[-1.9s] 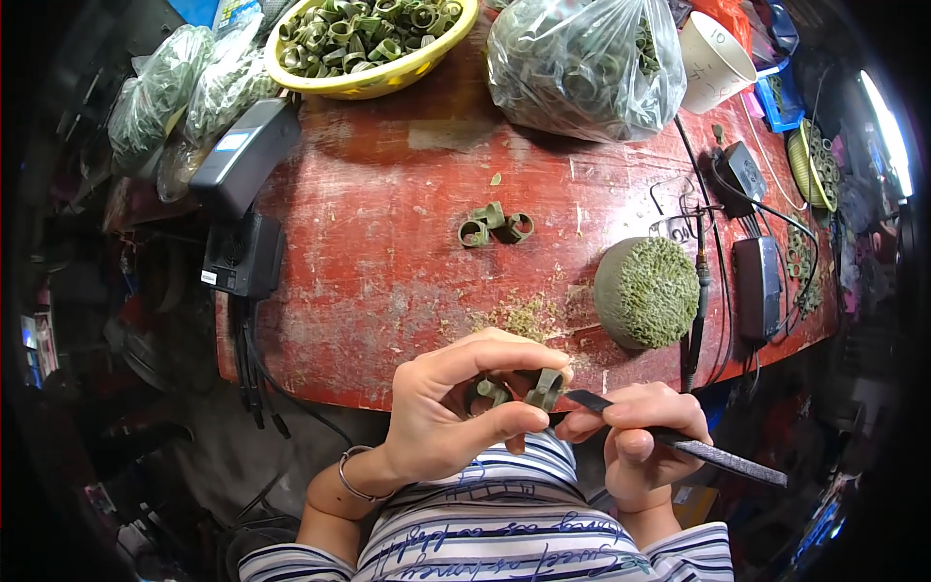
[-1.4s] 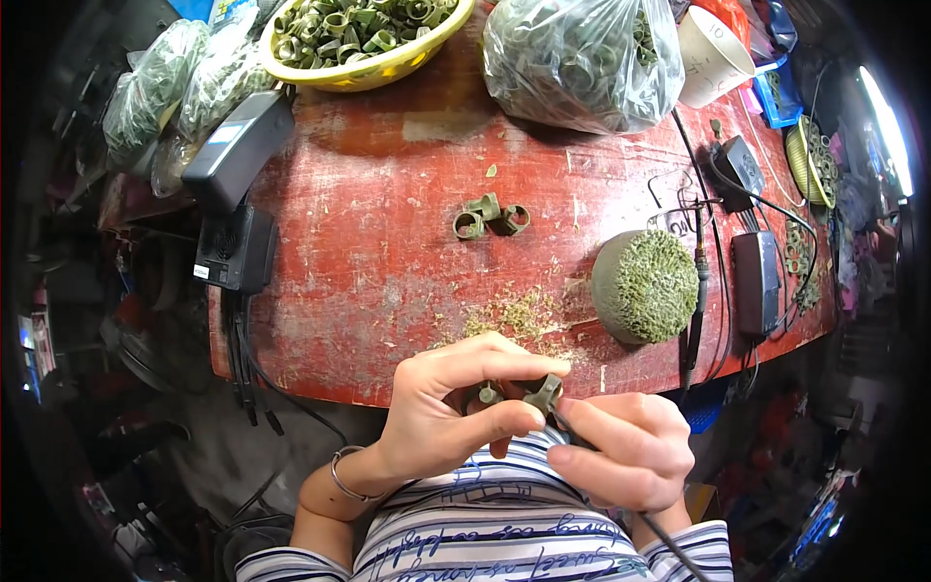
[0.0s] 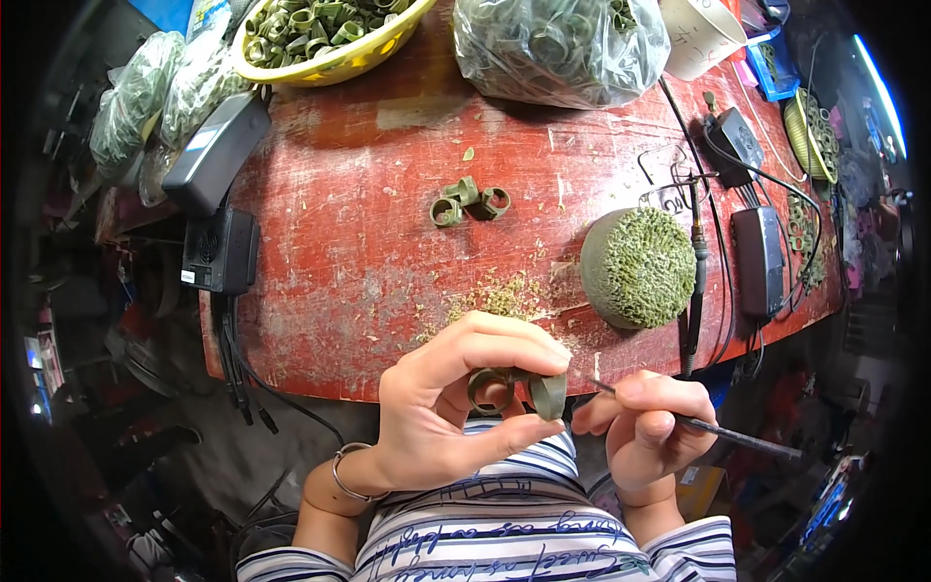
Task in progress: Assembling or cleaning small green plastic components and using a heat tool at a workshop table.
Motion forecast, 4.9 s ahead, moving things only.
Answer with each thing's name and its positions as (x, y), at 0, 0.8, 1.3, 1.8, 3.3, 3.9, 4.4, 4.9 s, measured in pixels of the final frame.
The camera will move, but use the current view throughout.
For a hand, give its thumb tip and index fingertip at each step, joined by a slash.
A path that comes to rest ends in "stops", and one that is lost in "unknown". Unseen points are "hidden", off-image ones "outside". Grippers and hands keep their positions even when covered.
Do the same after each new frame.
flat metal scraping knife: (695, 422) (677, 427) (663, 437) (670, 432) (645, 427) (635, 447) (555, 306) (526, 335)
bunch of green rings: (493, 390) (483, 382) (489, 366) (484, 372) (476, 373) (450, 358) (409, 314) (397, 308)
green plastic ring: (547, 394) (533, 390) (523, 371) (529, 383) (525, 371) (506, 349) (430, 298) hidden
green plastic ring: (493, 202) (493, 202) (493, 202) (493, 202) (493, 202) (493, 202) (493, 202) (483, 273)
left hand: (557, 428)/(545, 367) (554, 432)/(530, 356) (533, 414)/(525, 323) (553, 427)/(532, 349) (528, 399)/(533, 342) (522, 378)/(501, 316) (451, 304)/(440, 286) (457, 286)/(450, 273)
right hand: (639, 422)/(605, 397) (629, 429)/(588, 396) (618, 445)/(599, 407) (594, 437)/(580, 404) (555, 425)/(570, 376) (544, 401)/(545, 378) (527, 244)/(524, 218) (526, 310)/(499, 272)

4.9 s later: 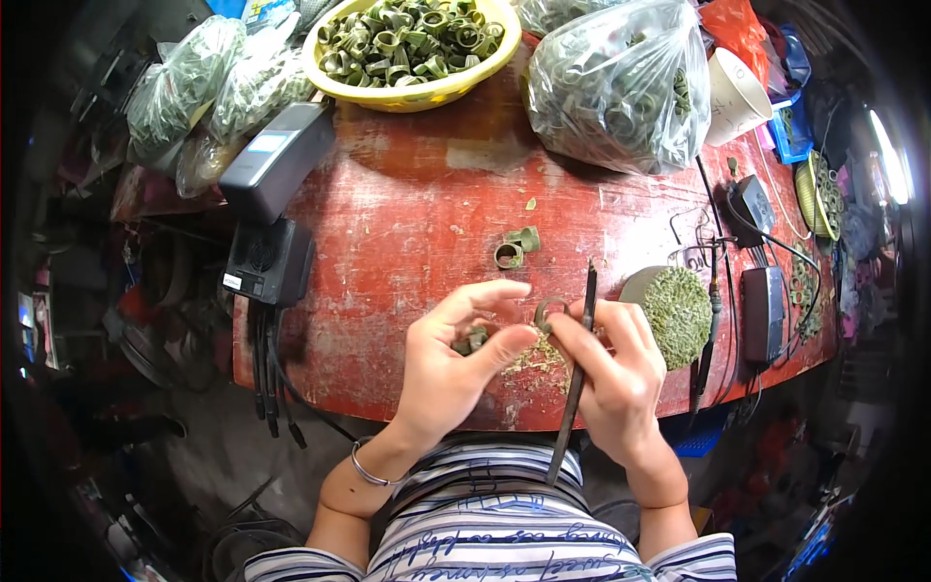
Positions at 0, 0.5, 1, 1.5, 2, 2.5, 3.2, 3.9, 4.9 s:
flat metal scraping knife: (579, 371) (633, 413) (697, 424) (711, 419) (710, 425) (681, 477) (711, 402) (731, 417) (708, 410)
bunch of green rings: (470, 340) (520, 387) (523, 394) (539, 393) (542, 396) (541, 390) (543, 386) (543, 389) (535, 414)
green plastic ring: (551, 316) (575, 355) (585, 388) (597, 387) (602, 385) (596, 380) (603, 382) (608, 385) (598, 392)
left hand: (530, 326)/(520, 313) (578, 392)/(583, 322) (592, 427)/(583, 361) (607, 427)/(603, 376) (611, 428)/(603, 358) (607, 421)/(600, 355) (602, 430)/(607, 361) (609, 437)/(612, 364) (593, 398)/(594, 367)
right hand: (578, 350)/(563, 316) (585, 380)/(602, 347) (634, 429)/(625, 404) (650, 423)/(642, 401) (634, 414)/(642, 396) (601, 436)/(618, 415) (668, 401)/(641, 383) (700, 420)/(675, 394) (651, 411)/(635, 398)

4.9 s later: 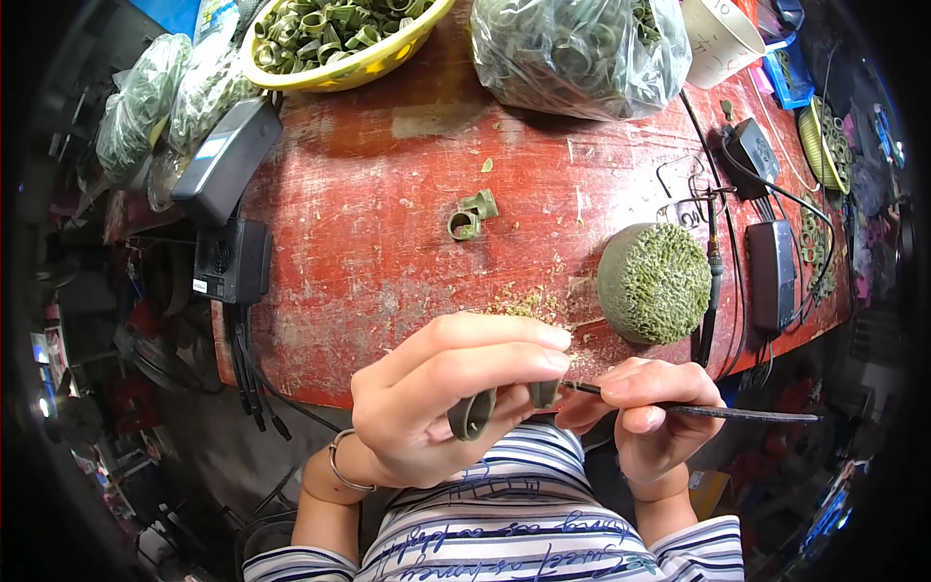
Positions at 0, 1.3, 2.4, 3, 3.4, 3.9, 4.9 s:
flat metal scraping knife: (692, 410) (665, 442) (730, 440) (717, 393) (512, 283) (633, 343) (654, 458)
bunch of green rings: (473, 412) (491, 363) (538, 384) (505, 364) (382, 300) (364, 323) (406, 375)
green plastic ring: (544, 390) (557, 357) (604, 383) (571, 341) (482, 306) (373, 260) (441, 305)
green plastic ring: (463, 224) (463, 224) (463, 224) (463, 224) (456, 257) (448, 304) (493, 378)
left hand: (550, 391)/(537, 359) (568, 389)/(571, 322) (618, 423)/(622, 349) (572, 379)/(570, 298) (423, 284)/(436, 242) (432, 349)/(417, 324) (502, 432)/(494, 335)
right hand: (619, 410)/(602, 392) (618, 396)/(605, 353) (780, 402)/(697, 350) (749, 368)/(665, 327) (492, 238)/(488, 221) (724, 324)/(546, 221) (542, 450)/(545, 404)

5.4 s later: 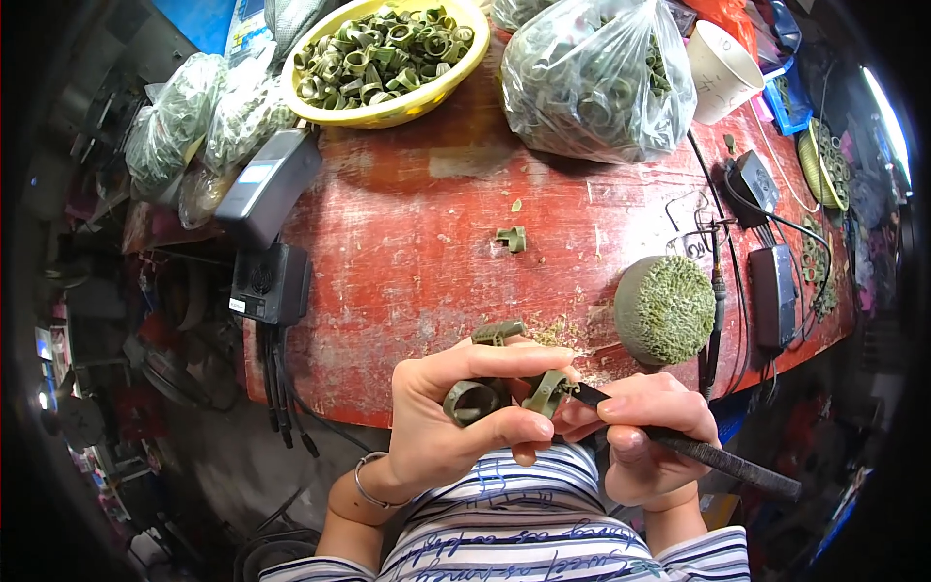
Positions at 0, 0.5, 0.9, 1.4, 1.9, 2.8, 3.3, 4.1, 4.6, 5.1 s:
flat metal scraping knife: (681, 444) (662, 509) (720, 403) (732, 353) (748, 372) (643, 453) (639, 451) (638, 452) (661, 446) (664, 444)
black soldering iron: (719, 288) (719, 288) (719, 288) (719, 288) (743, 299) (621, 418) (616, 416) (614, 415) (655, 398) (659, 393)
bunch of green rings: (474, 402) (489, 394) (493, 423) (523, 388) (533, 387) (526, 396) stops
green plastic ring: (498, 332) (500, 327) (471, 342) (527, 321) (527, 341) (510, 355) stops
green plastic ring: (547, 394) (552, 389) (566, 411) (582, 382) (578, 374) (567, 378) stops
left hand: (546, 424)/(554, 356) (571, 433)/(555, 356) (590, 462)/(549, 363) (575, 417)/(592, 350) (576, 394)/(590, 349) (574, 394)/(565, 352) (576, 390)/(566, 350) (572, 389)/(563, 348) (570, 391)/(559, 351) (572, 394)/(557, 357)
right hand: (586, 433)/(603, 406) (588, 471)/(586, 441) (670, 402)/(640, 388) (732, 304)/(737, 289) (744, 311)/(757, 285) (592, 445)/(622, 423) (587, 445)/(619, 422) (586, 445)/(617, 420) (626, 417)/(655, 420) (628, 415)/(656, 418)

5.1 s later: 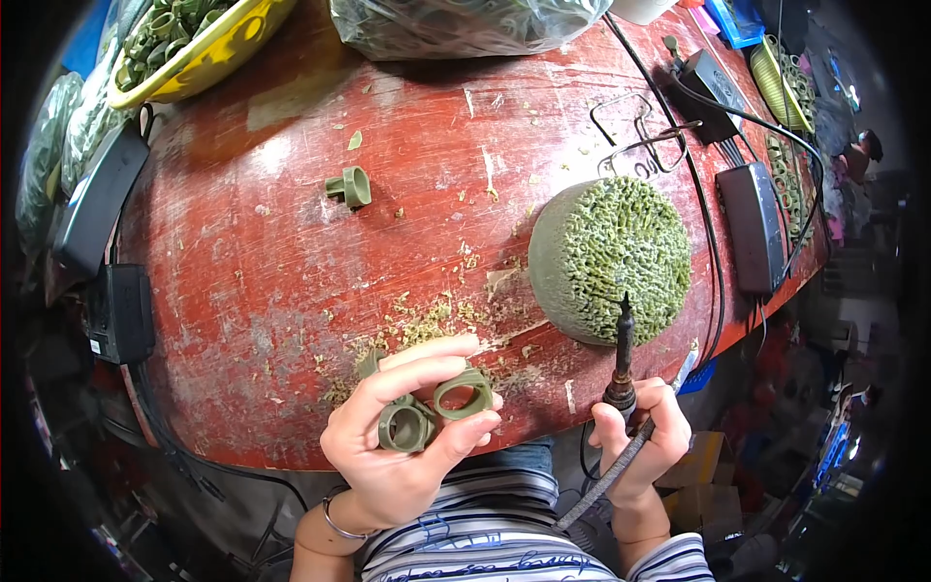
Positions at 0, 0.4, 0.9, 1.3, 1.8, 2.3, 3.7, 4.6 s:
flat metal scraping knife: (637, 444) (638, 443) (602, 466) (601, 465) (601, 464) (733, 482) (744, 455) (745, 455)
black soldering iron: (621, 386) (619, 389) (564, 433) (564, 432) (564, 432) (747, 370) (658, 409) (662, 411)
bunch of green rings: (406, 425) (405, 427) (416, 423) (417, 423) (413, 422) (424, 422) (440, 429) (444, 429)
green plastic ring: (463, 394) (462, 395) (472, 390) (473, 390) (469, 388) (478, 392) (492, 393) (498, 392)
left hand: (484, 412)/(449, 362) (481, 411)/(446, 362) (489, 411)/(454, 358) (489, 412)/(453, 356) (489, 412)/(447, 353) (496, 414)/(463, 356) (511, 425)/(492, 362) (512, 423)/(493, 358)
right hand: (581, 412)/(622, 409) (583, 414)/(617, 402) (527, 470)/(565, 432) (527, 468)/(566, 432) (527, 468)/(563, 432) (755, 396)/(735, 338) (700, 442)/(685, 397) (696, 435)/(683, 402)

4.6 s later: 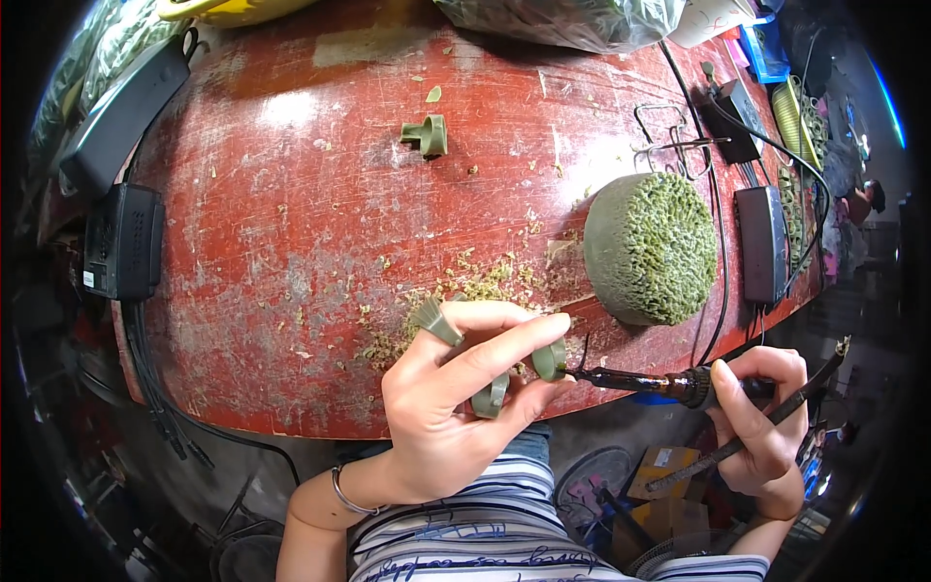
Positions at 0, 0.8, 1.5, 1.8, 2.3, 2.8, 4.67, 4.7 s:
flat metal scraping knife: (759, 429) (722, 278) (494, 170) (561, 335) (648, 442) (669, 454) (667, 437) (660, 440)
black soldering iron: (689, 386) (716, 210) stops
bunch of green rings: (490, 394) (440, 400) (333, 385) (344, 375) (397, 418) (420, 436) (413, 420) (412, 421)
green plastic ring: (548, 358) (499, 364) (351, 321) (327, 296) (393, 359) (426, 379) (430, 353) (431, 354)
green plastic ring: (428, 137) (428, 137) (420, 143) (425, 268) (478, 411) (508, 428) (514, 407) (514, 409)
left hand: (554, 392)/(553, 321) (513, 386)/(473, 353) (389, 360)/(394, 319) (424, 363)/(386, 286) (485, 443)/(468, 344) (505, 456)/(500, 373) (492, 421)/(503, 354) (482, 417)/(498, 350)
right hand: (711, 416)/(712, 375) (732, 221)/(733, 197) (445, 138)/(469, 146) (462, 291)/(475, 277) (628, 448)/(599, 358) (566, 451)/(565, 427) (620, 419)/(610, 389) (612, 421)/(606, 392)

